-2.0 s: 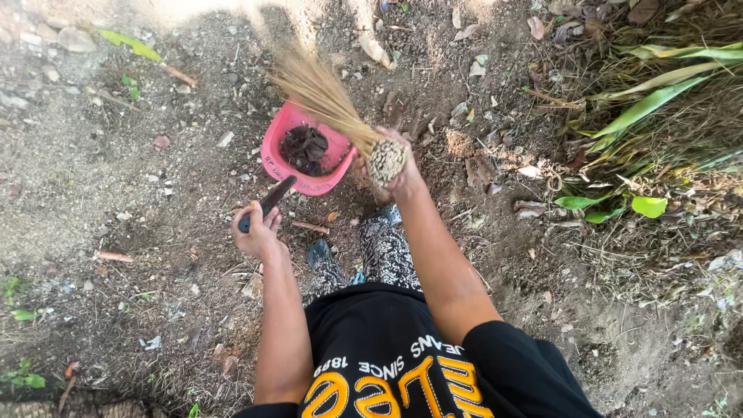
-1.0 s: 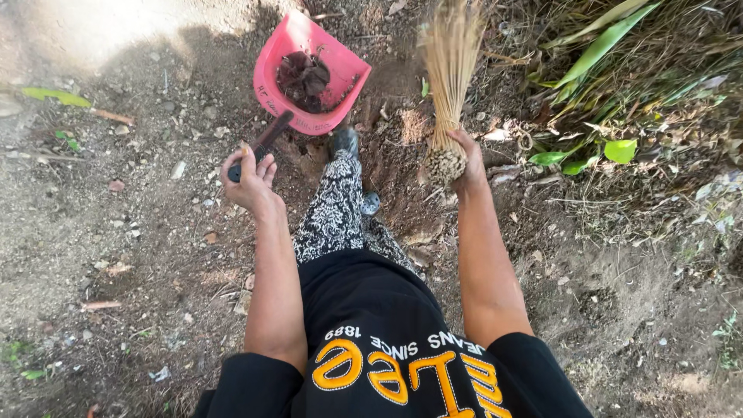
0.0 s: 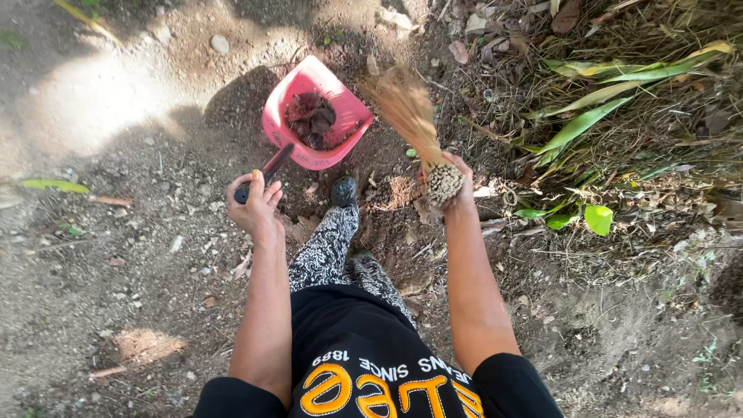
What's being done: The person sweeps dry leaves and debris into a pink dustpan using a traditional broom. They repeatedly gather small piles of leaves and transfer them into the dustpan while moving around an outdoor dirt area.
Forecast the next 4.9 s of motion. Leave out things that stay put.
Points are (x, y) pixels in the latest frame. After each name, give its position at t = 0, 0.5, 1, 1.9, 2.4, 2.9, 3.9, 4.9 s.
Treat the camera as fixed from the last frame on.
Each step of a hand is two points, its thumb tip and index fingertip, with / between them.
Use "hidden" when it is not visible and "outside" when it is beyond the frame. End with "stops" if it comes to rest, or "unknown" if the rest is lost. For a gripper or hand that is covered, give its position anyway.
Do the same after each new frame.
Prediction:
pink dustpan with black handle: (315, 116) (320, 77) (325, 24) outside outside outside outside outside
straw stick broom: (419, 134) (423, 100) (486, 11) outside outside outside outside outside
clump of dark brown leaves and dirt: (311, 118) (314, 80) (321, 28) outside outside outside outside outside
left hand: (256, 172)/(251, 176) (242, 131)/(239, 135) (250, 97)/(248, 103) (275, 36)/(272, 45) outside/(239, 3) outside outside outside
right hand: (449, 151)/(430, 151) (441, 133)/(429, 127) (485, 47)/(473, 40) outside outside outside outside outside

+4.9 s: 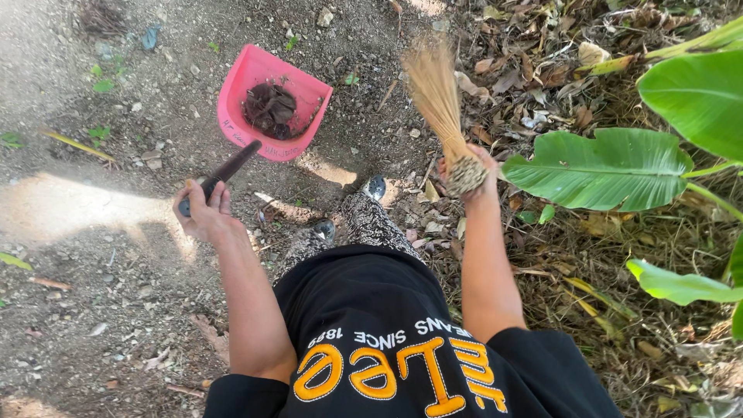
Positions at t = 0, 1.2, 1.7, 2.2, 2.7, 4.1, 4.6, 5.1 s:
pink dustpan with black handle: (274, 104) (204, 87) (160, 69) (185, 63) (239, 12) outside outside outside
straw stick broom: (445, 120) (234, 38) (168, 9) outside outside outside outside outside
clump of dark brown leaves and dirt: (269, 109) (207, 89) (165, 69) (183, 68) (236, 16) outside outside outside
left hand: (189, 182)/(187, 190) (160, 174)/(159, 179) (155, 139)/(157, 148) (163, 141)/(166, 152) (169, 68)/(167, 77) outside outside outside
right hand: (470, 144)/(454, 141) (262, 45)/(262, 49) (200, 29)/(207, 28) outside/(250, 1) outside outside outside outside

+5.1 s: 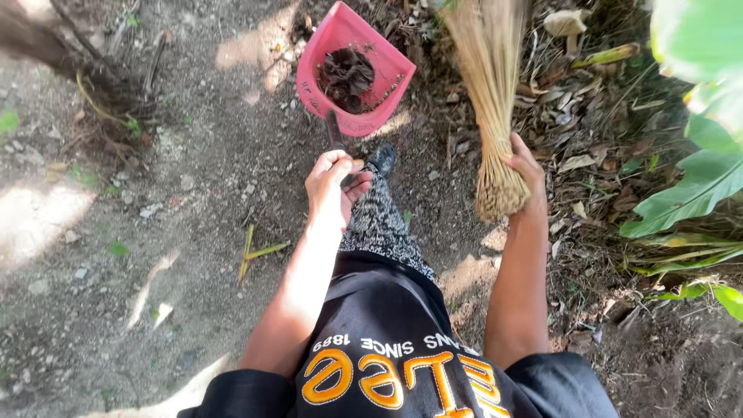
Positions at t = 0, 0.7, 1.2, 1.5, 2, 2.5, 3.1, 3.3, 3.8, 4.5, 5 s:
pink dustpan with black handle: (352, 72) outside outside outside outside outside outside outside outside outside outside
straw stick broom: (495, 104) (481, 91) (432, 77) (423, 74) (415, 74) (349, 3) outside outside outside outside outside
clump of dark brown leaves and dirt: (346, 77) outside outside hidden hidden hidden hidden hidden hidden hidden hidden
left hand: (346, 160)/(346, 155) (422, 35)/(424, 24) outside outside/(385, 4) outside outside (182, 12)/(178, 19) outside outside outside outside
right hand: (502, 157)/(513, 131) (481, 122)/(472, 133) (422, 104)/(414, 107) (403, 92)/(406, 92) (394, 79)/(394, 92) (340, 45)/(345, 48) outside (424, 10)/(433, 8) outside outside outside

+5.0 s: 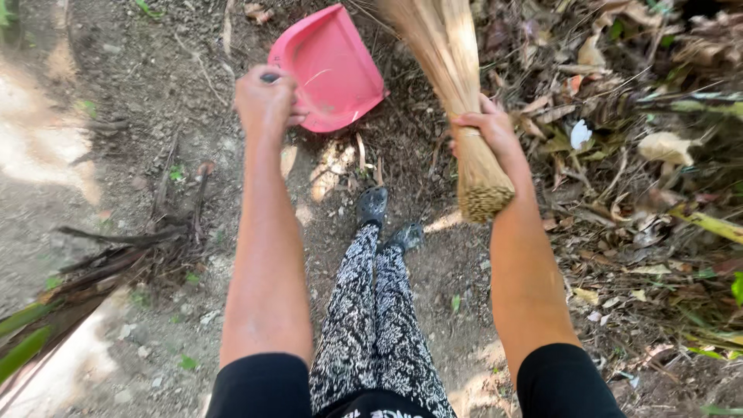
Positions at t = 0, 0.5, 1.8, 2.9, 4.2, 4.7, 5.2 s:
pink dustpan with black handle: (326, 70) (317, 74) (349, 120) (523, 254) (649, 403) (651, 413) outside
straw stick broom: (457, 93) (374, 67) (582, 226) outside outside outside outside
left hand: (288, 87)/(293, 79) (276, 107)/(277, 97) (254, 190)/(245, 176) (414, 270)/(411, 264) (603, 372)/(606, 368) (620, 394)/(622, 393) (675, 412)/(676, 409)
right hand: (451, 116)/(459, 89) (361, 88)/(378, 33) (547, 266)/(587, 231) outside outside outside outside

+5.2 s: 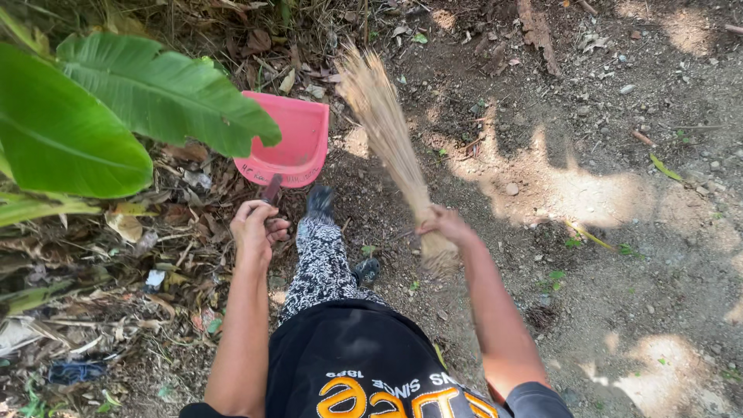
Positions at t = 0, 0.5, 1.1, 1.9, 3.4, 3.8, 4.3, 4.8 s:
pink dustpan with black handle: (284, 142) (309, 32) outside outside outside outside outside outside
straw stick broom: (397, 157) (493, 86) (458, 69) (532, 6) outside outside outside outside
left hand: (267, 206)/(266, 204) (252, 114)/(251, 111) (258, 18)/(258, 11) outside outside outside outside outside
right hand: (418, 232)/(425, 203) (458, 109)/(466, 117) (461, 124)/(475, 104) (506, 39)/(514, 47) outside outside outside outside

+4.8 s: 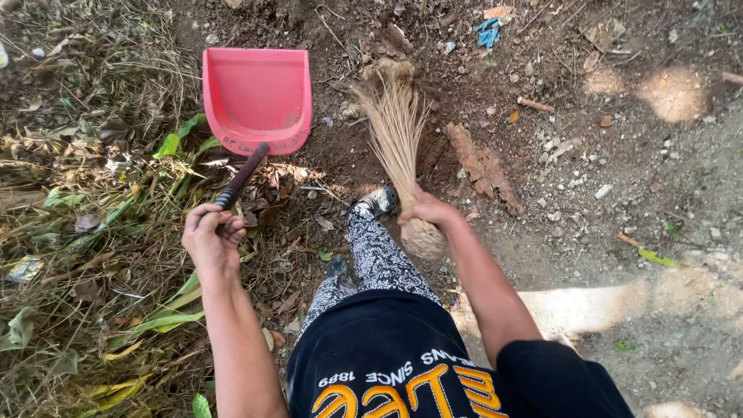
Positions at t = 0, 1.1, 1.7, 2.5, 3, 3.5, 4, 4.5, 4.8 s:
pink dustpan with black handle: (257, 101) (262, 6) outside outside outside outside outside outside outside
straw stick broom: (403, 163) (474, 116) (517, 52) outside outside outside outside outside outside
left hand: (222, 213)/(215, 205) (234, 108)/(228, 100) outside outside outside outside outside outside outside
right hand: (401, 220)/(409, 180) (509, 182)/(509, 148) (491, 47)/(485, 64) outside/(491, 9) outside outside outside outside outside

